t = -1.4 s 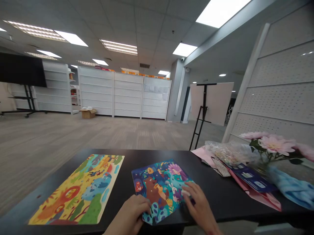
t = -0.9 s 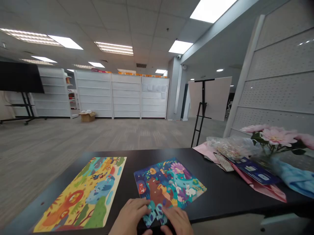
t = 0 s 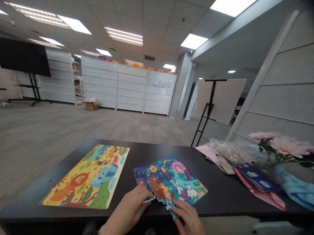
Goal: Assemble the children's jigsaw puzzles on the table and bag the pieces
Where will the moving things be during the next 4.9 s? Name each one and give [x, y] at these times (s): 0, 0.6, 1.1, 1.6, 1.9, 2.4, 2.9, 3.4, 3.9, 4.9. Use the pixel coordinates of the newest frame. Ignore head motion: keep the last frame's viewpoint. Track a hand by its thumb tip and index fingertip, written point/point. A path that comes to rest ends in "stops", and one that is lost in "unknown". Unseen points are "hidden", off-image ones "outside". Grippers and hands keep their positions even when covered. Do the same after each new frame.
blue animal jigsaw puzzle: [169, 184] [170, 180] [168, 182] [164, 178] [166, 177] [168, 173] [170, 175] [170, 174] [173, 173] [172, 172]
teal patterned jigsaw piece: hidden [178, 182] [214, 184] stops
blue leaf-patterned jigsaw piece: [149, 200] [156, 187] [142, 196] hidden hidden hidden hidden hidden hidden hidden
left hand: [150, 202]/[157, 201] [150, 188]/[154, 191] [136, 200]/[146, 195] [150, 200]/[158, 192] [156, 190]/[165, 188] [144, 186]/[150, 186] [152, 195]/[160, 188] [144, 184]/[155, 177] [134, 199]/[143, 180] [147, 182]/[155, 169]
right hand: [175, 217]/[172, 208] [179, 183]/[177, 185] [201, 205]/[197, 190] [198, 196]/[195, 191] [203, 182]/[204, 180] [166, 196]/[163, 185] [163, 205]/[159, 197] [168, 191]/[164, 191] [161, 173]/[155, 170] [167, 174]/[165, 174]

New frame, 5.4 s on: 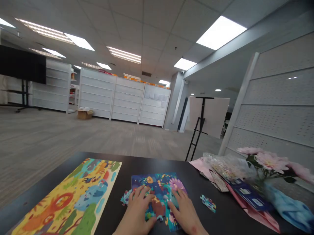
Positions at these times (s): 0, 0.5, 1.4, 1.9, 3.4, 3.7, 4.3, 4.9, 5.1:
blue animal jigsaw puzzle: [158, 195] [157, 199] [155, 200] [152, 201] [150, 206] [151, 201] [148, 193] stops
left hand: [153, 221]/[156, 198] [150, 226]/[157, 214] outside/[161, 212] outside [154, 220]/[145, 200] [153, 216]/[152, 205] [148, 224]/[157, 223] [153, 233]/[162, 224] [156, 231]/[165, 232]
right hand: [169, 200]/[171, 189] outside/[161, 217] [168, 178]/[164, 176] [172, 198]/[169, 190] outside/[164, 229] outside/[161, 232] [161, 219]/[157, 225] [164, 234]/[156, 230] [166, 229]/[158, 225]

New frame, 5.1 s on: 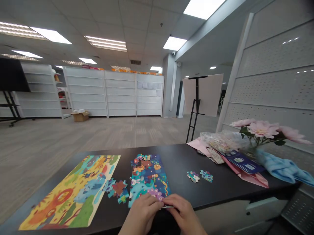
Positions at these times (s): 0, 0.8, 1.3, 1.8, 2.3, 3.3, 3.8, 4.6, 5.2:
blue animal jigsaw puzzle: [149, 179] [149, 179] [149, 179] [149, 179] [149, 179] [150, 181] [149, 180] [154, 185] [155, 188]
left hand: [158, 208]/[166, 208] [156, 203]/[161, 202] [159, 215]/[162, 210] [154, 190]/[158, 188] [155, 204]/[156, 184] [152, 218]/[158, 213] [141, 196]/[153, 182] [145, 226]/[159, 214] [151, 225]/[154, 218]
right hand: [167, 206]/[160, 203] [165, 203]/[165, 209] [169, 210]/[167, 211] [177, 184]/[174, 177] [178, 186]/[173, 181] [164, 206]/[159, 200] [169, 210]/[165, 200] [178, 184]/[175, 175] [169, 213]/[163, 211]

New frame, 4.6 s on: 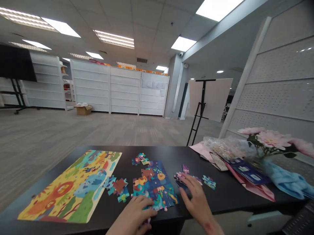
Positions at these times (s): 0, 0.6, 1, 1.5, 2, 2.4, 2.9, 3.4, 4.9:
blue animal jigsaw puzzle: [155, 186] [156, 190] [155, 185] [156, 190] [156, 190] [159, 191] [156, 192] [155, 193] [160, 193]
left hand: [144, 227]/[159, 217] [150, 227]/[155, 221] [153, 212]/[158, 210] [154, 225]/[158, 220] [149, 211]/[156, 212] [147, 199]/[153, 200] [144, 220]/[151, 215] [146, 190]/[155, 183] [156, 230]/[162, 210]
right hand: [180, 187]/[177, 177] [170, 217]/[164, 213] [172, 186]/[168, 188] [172, 184]/[168, 180] [169, 201]/[165, 207] [166, 217]/[158, 199] [167, 200]/[162, 201] [164, 205]/[158, 196] [172, 184]/[169, 187]

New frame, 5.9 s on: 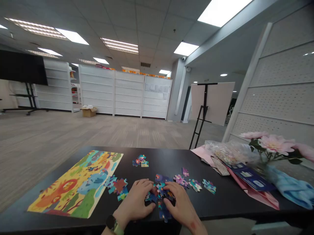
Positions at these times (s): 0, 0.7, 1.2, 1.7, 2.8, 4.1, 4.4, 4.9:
blue animal jigsaw puzzle: [159, 194] [154, 192] [156, 194] [156, 194] [154, 190] [158, 189] [152, 185] [154, 179]
left hand: [151, 205]/[156, 196] [147, 200]/[155, 183] [145, 183]/[152, 177] [145, 207]/[152, 197] [148, 201]/[149, 183] [142, 202]/[140, 177] [142, 198]/[143, 179] [153, 189]/[155, 170]
right hand: [167, 199]/[164, 191] [159, 205]/[155, 193] [160, 207]/[158, 192] [158, 205]/[161, 180] [158, 189]/[159, 181] [192, 178]/[198, 172] [165, 172]/[169, 166] [162, 203]/[160, 185]

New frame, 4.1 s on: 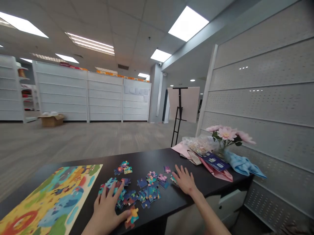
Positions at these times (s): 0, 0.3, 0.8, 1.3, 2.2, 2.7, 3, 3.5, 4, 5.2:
blue animal jigsaw puzzle: [142, 191] [136, 189] [137, 182] [134, 184] [149, 175] [148, 180] [149, 177] [151, 179] [144, 182] [143, 178]
left hand: [126, 209]/[122, 184] [126, 205]/[127, 185] [136, 192]/[138, 172] [125, 192]/[126, 177] [134, 178]/[134, 171] [128, 213]/[134, 188] [125, 206]/[133, 187] [137, 205]/[144, 189] [130, 213]/[131, 178] [127, 205]/[135, 190]
right hand: [172, 172]/[177, 165] [148, 172]/[152, 165] [146, 203]/[144, 187] [139, 185]/[140, 171] [156, 185]/[152, 182] [141, 193]/[145, 171] [138, 192]/[135, 181] [154, 174]/[154, 167] unknown

